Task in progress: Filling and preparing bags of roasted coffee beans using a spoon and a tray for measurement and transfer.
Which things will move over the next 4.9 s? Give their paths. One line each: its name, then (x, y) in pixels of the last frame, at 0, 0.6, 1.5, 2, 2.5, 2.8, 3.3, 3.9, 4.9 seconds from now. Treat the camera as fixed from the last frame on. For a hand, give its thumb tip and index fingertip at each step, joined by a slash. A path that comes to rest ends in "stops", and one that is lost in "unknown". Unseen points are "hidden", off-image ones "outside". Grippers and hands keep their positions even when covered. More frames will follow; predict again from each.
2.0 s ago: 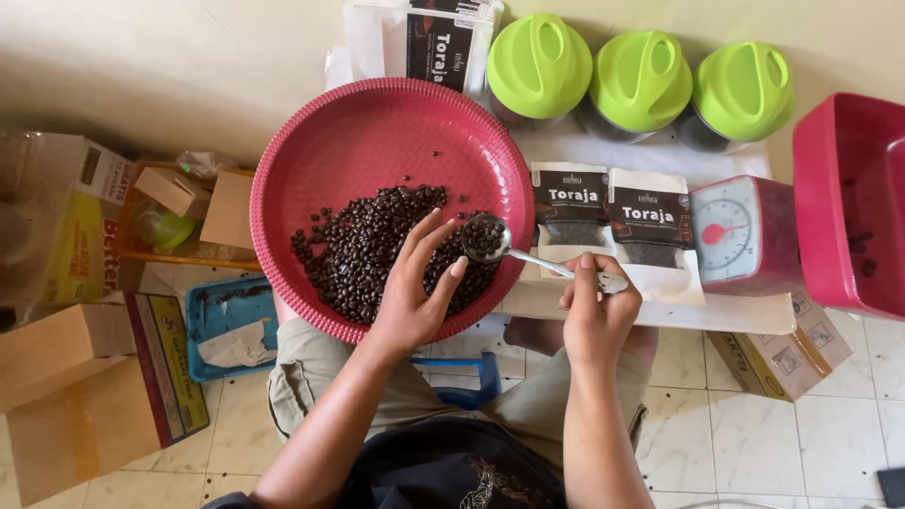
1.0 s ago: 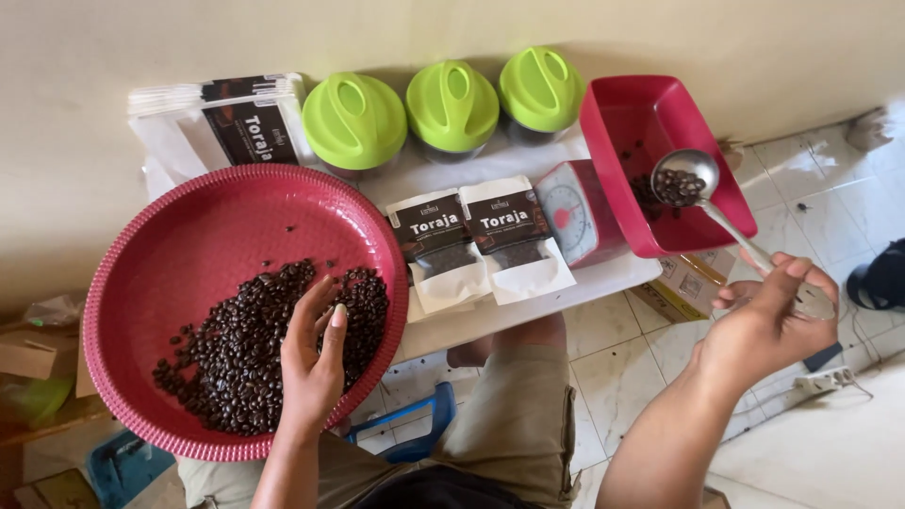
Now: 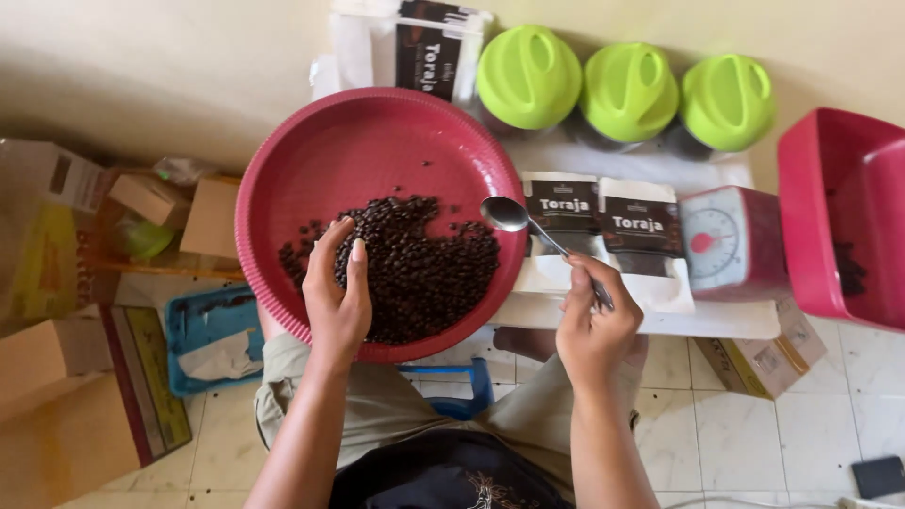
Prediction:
metal spoon: (544, 238) (446, 261) (482, 260) (483, 262) (480, 262) (491, 255) (489, 258) (495, 255) (469, 274)
left hand: (360, 246)/(351, 220) (388, 256)/(373, 234) (387, 267)/(382, 239) (385, 266)/(382, 241) (384, 267)/(383, 242) (385, 267)/(382, 241) (386, 267)/(383, 241) (386, 269)/(383, 242) (423, 297)/(413, 259)
right hand: (585, 268)/(572, 262) (484, 256)/(475, 266) (524, 256)/(512, 266) (528, 258)/(516, 268) (524, 256)/(512, 267) (535, 253)/(522, 262) (535, 255)/(523, 265) (541, 255)/(527, 264) (514, 268)/(503, 281)

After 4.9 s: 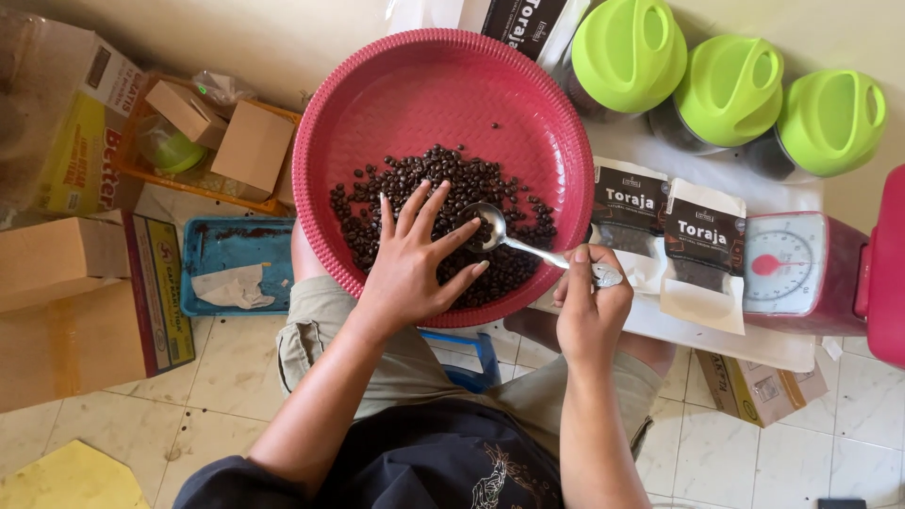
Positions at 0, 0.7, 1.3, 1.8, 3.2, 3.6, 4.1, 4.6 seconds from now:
left hand: (483, 266)/(479, 224) (487, 273)/(485, 237) (476, 254)/(472, 219) (479, 253)/(473, 222) (480, 251)/(472, 209) (478, 250)/(464, 195) (489, 270)/(480, 223) (488, 270)/(481, 224)

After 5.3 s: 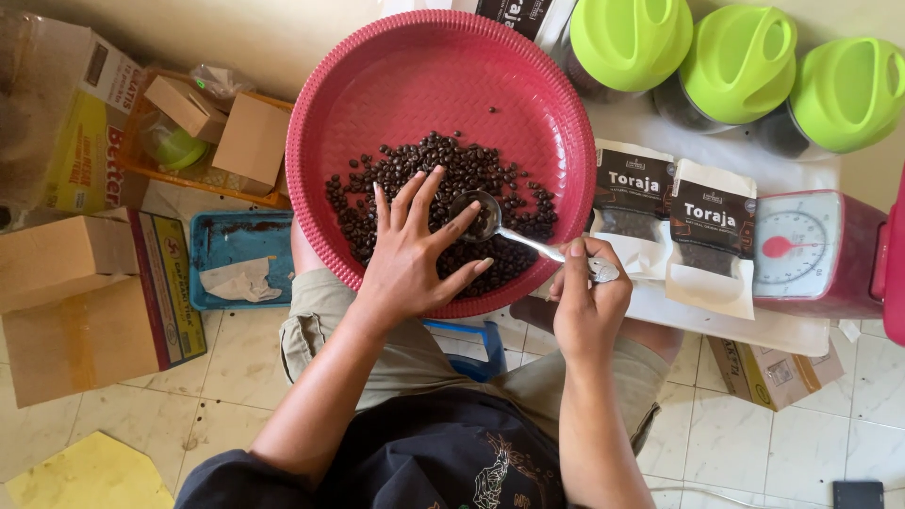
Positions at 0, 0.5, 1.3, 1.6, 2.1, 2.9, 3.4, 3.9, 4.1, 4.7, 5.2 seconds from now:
metal spoon: (526, 240) (522, 241) (520, 243) (520, 244) (521, 242) (534, 243) (576, 247) outside outside outside (579, 215)
left hand: (487, 264)/(481, 208) (490, 272)/(484, 218) (488, 266)/(477, 210) (489, 269)/(479, 214) (488, 262)/(475, 204) (475, 255)/(464, 197) (478, 223)/(485, 184) (537, 233)/(540, 203) (548, 229)/(553, 198) (475, 204)/(480, 182) (433, 214)/(412, 188)
right hand: (579, 244)/(560, 255) (575, 244)/(556, 256) (571, 246)/(554, 258) (572, 246)/(555, 259) (575, 246)/(557, 259) (585, 247)/(566, 258) (630, 253)/(606, 262) outside outside outside (605, 238)/(597, 235)

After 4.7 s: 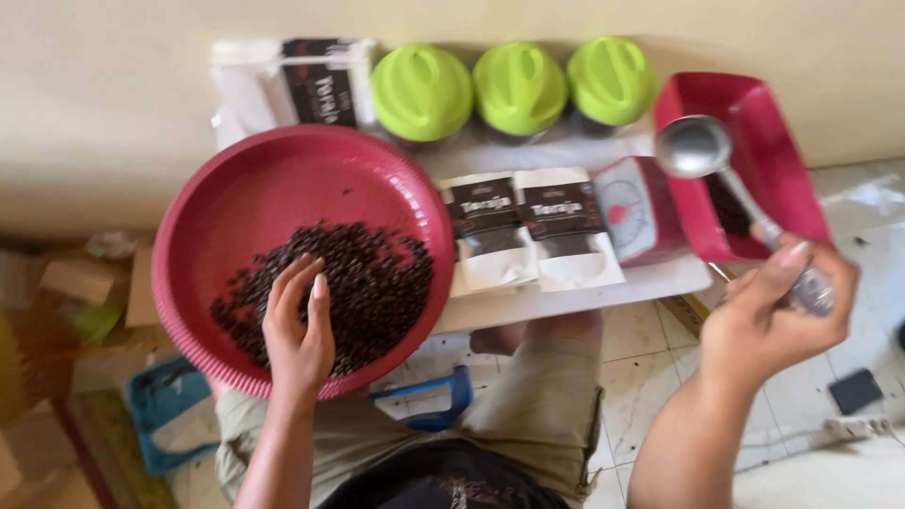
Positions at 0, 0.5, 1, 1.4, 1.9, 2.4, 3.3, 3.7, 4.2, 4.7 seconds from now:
metal spoon: (744, 201) (421, 255) (355, 298) (384, 284) (397, 276) (402, 271) (407, 269) (408, 273) (421, 268) (426, 267)
left hand: (319, 282)/(323, 261) (302, 301)/(285, 283) (313, 309)/(302, 279) (314, 313)/(301, 282) (315, 314)/(302, 284) (314, 313)/(300, 283) (315, 312)/(301, 283) (323, 314)/(300, 284) stops
right hand: (804, 245)/(789, 251) (446, 267)/(443, 266) (380, 284)/(375, 296) (424, 269)/(418, 281) (436, 263)/(431, 276) (442, 255)/(436, 266) (446, 254)/(439, 266) (445, 258)/(439, 271) (461, 253)/(452, 264) (466, 252)/(457, 263)

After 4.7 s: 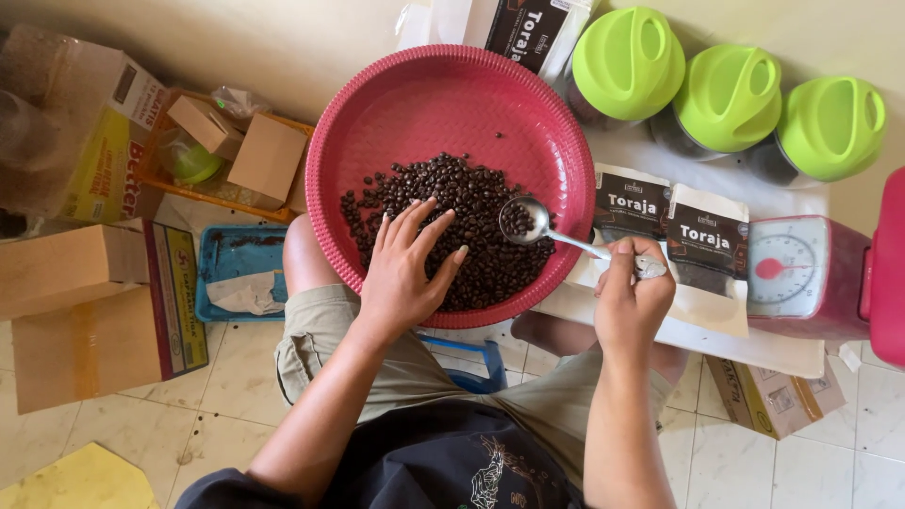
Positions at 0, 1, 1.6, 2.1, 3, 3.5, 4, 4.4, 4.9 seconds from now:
metal spoon: (574, 243) (577, 241) (583, 242) (585, 243) (565, 261) stops
left hand: (463, 251)/(453, 213) (463, 250)/(453, 212) (463, 250)/(453, 212) (465, 252)/(455, 214) (527, 297)/(520, 237) (532, 298)/(528, 239) (526, 287)/(515, 227) stops
right hand: (626, 245)/(607, 252) (629, 243)/(610, 250) (636, 246)/(617, 253) (635, 249)/(616, 256) (617, 267)/(599, 276) (615, 267)/(597, 276) stops

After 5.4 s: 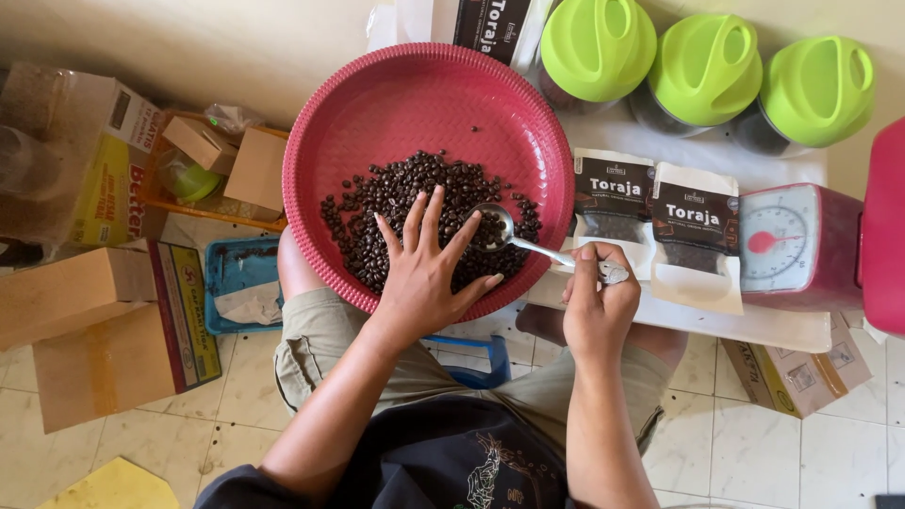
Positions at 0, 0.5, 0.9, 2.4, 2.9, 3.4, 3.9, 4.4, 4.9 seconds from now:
metal spoon: (539, 249) (539, 249) (542, 248) outside outside (604, 224) (480, 242) (514, 227) (524, 228)
left hand: (497, 278)/(479, 214) (491, 284)/(472, 229) (494, 285)/(476, 231) (527, 275)/(521, 213) (515, 262)/(507, 202) (432, 228)/(411, 193) (431, 230)/(417, 202) (418, 227)/(413, 196) (417, 227)/(412, 198)
right hand: (589, 250)/(572, 260) (590, 250)/(573, 260) (591, 249)/(573, 261) outside outside (645, 245)/(629, 243) (511, 239)/(501, 248) (558, 221)/(544, 233) (571, 224)/(556, 237)

